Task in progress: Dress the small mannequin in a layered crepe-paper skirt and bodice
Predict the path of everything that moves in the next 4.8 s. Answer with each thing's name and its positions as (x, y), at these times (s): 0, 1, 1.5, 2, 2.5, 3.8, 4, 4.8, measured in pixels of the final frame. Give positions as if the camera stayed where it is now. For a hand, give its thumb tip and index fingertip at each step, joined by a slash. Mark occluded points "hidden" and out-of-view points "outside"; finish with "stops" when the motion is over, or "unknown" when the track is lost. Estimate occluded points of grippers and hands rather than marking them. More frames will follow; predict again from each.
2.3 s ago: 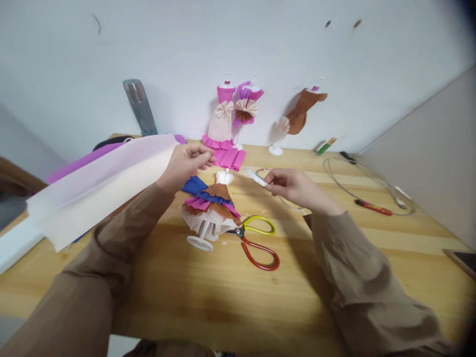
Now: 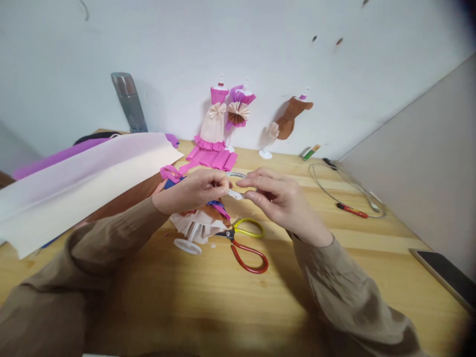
scissors with red and yellow handles: (241, 241) (241, 241) (241, 241) (241, 241) (241, 241) (271, 234) (279, 232) (254, 216)
white tape roll: (237, 185) (236, 187) (234, 174) (237, 180) (239, 179) (229, 163) (233, 170) (238, 179)
left hand: (226, 190)/(219, 197) (224, 190)/(219, 197) (220, 184)/(217, 188) (223, 181)/(213, 188) (220, 178)/(216, 183) (216, 168)/(215, 175) (221, 175)/(218, 182) (223, 185)/(221, 194)
right hand: (245, 190)/(233, 186) (247, 184)/(248, 190) (268, 168)/(264, 178) (246, 183)/(239, 182) (251, 180)/(246, 182) unknown

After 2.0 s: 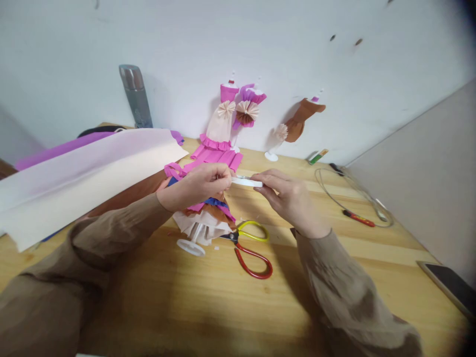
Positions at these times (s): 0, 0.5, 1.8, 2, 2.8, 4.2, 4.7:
scissors with red and yellow handles: (245, 244) (245, 244) (281, 240) (290, 239) (263, 220) (261, 224) (261, 224)
white tape roll: (246, 181) (249, 180) (240, 162) (244, 170) (248, 179) (242, 181) (248, 195)
left hand: (231, 181)/(221, 188) (228, 178)/(224, 183) (225, 168)/(223, 175) (229, 175)/(226, 182) (231, 185)/(229, 195) (226, 184)/(219, 190) (230, 187)/(223, 192)

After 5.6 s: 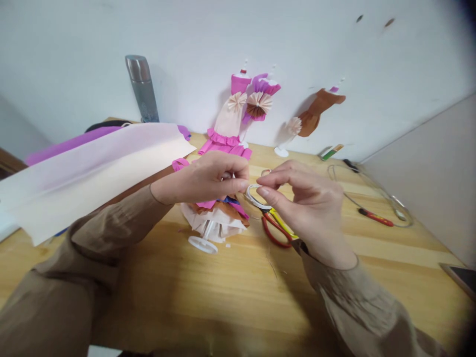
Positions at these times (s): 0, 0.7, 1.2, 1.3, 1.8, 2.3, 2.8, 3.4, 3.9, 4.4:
small mannequin in layered crepe-paper skirt: (214, 214) (214, 214) (214, 214) (214, 214) (214, 214) (217, 198) (228, 211) (236, 219) (237, 218) (237, 222)
short strip of tape: (252, 184) (255, 186) (258, 187) (263, 184) hidden hidden hidden hidden hidden (245, 269)
left hand: (245, 184)/(238, 192) (246, 187)/(240, 194) (251, 187)/(245, 195) (252, 184)/(250, 190) (214, 185)/(213, 192) (192, 205)/(182, 215) (213, 226)/(210, 225) (205, 219)/(202, 224) (222, 225)/(223, 220) (214, 290)/(207, 301)
right hand: (258, 185)/(259, 191) (261, 188)/(259, 191) (265, 190)/(267, 201) (272, 186)/(274, 197) (224, 271)/(225, 294) (231, 258)/(235, 266) (231, 289)/(236, 294) (237, 290)/(241, 302) (244, 289)/(244, 300) (255, 267)/(257, 282)

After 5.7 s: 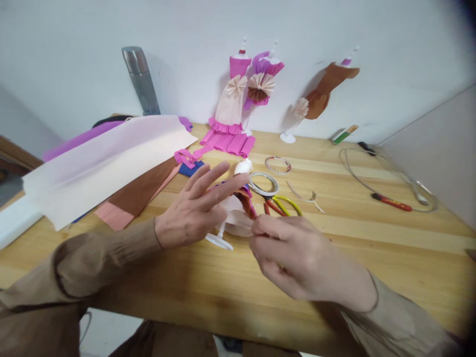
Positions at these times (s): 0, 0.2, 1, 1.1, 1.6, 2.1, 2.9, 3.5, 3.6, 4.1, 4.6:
left hand: (221, 210)/(220, 218) (219, 222)/(218, 230) (230, 206)/(227, 205) (230, 207)/(226, 207) (222, 200)/(223, 204) (223, 198)/(227, 197) (227, 193)/(231, 196) (228, 194)/(231, 191) (228, 194)/(231, 191) (225, 195)/(230, 194) (222, 193)/(231, 192)
right hand: (260, 243)/(263, 261) (265, 245)/(268, 266) (250, 209)/(246, 219) (246, 205)/(244, 217) (236, 198)/(234, 201) (235, 196)/(232, 198) (236, 196)/(232, 198) (240, 201)/(232, 193) (240, 204)/(233, 193) (233, 225)/(235, 216) (247, 196)/(239, 177)

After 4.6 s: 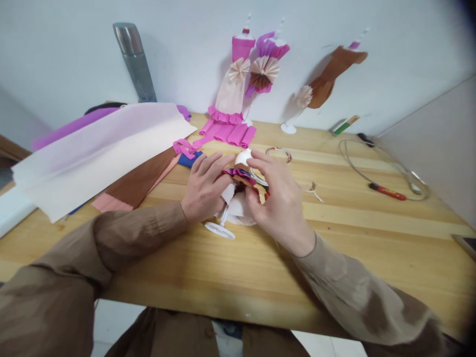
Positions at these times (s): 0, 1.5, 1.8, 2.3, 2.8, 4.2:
left hand: (224, 182)/(233, 182) (229, 210)/(230, 199) (234, 244)/(232, 233) (243, 233)/(244, 214) (240, 226)/(245, 207) (240, 223)/(233, 213)
right hand: (250, 185)/(243, 165) (243, 185)/(238, 190) (241, 183)/(238, 190) (241, 183)/(237, 186) (240, 189)/(238, 191) (249, 180)/(242, 162)

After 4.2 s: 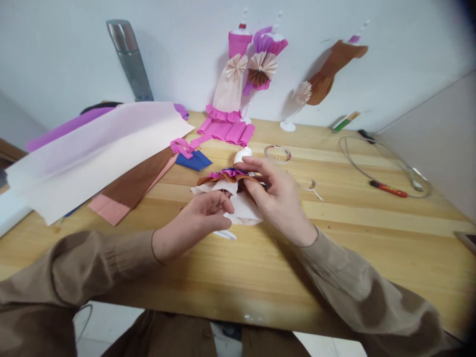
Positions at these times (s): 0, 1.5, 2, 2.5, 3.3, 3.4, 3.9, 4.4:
small mannequin in layered crepe-paper skirt: (230, 187) (226, 196) stops
scissors with red and yellow handles: hidden (277, 198) (277, 195) (281, 188) (285, 183) (285, 183) (284, 183) (285, 176)
white tape roll: hidden (264, 171) (264, 171) (265, 167) (272, 165) (271, 165) (271, 164) (269, 154)
left hand: (237, 224)/(230, 214) (235, 153)/(237, 154) unknown
right hand: (246, 179)/(239, 161) (279, 202)/(284, 198) (282, 198)/(283, 195) (285, 192)/(293, 194) (286, 187)/(294, 190) (286, 187)/(293, 191) (286, 186)/(290, 190) (287, 183)/(275, 174)

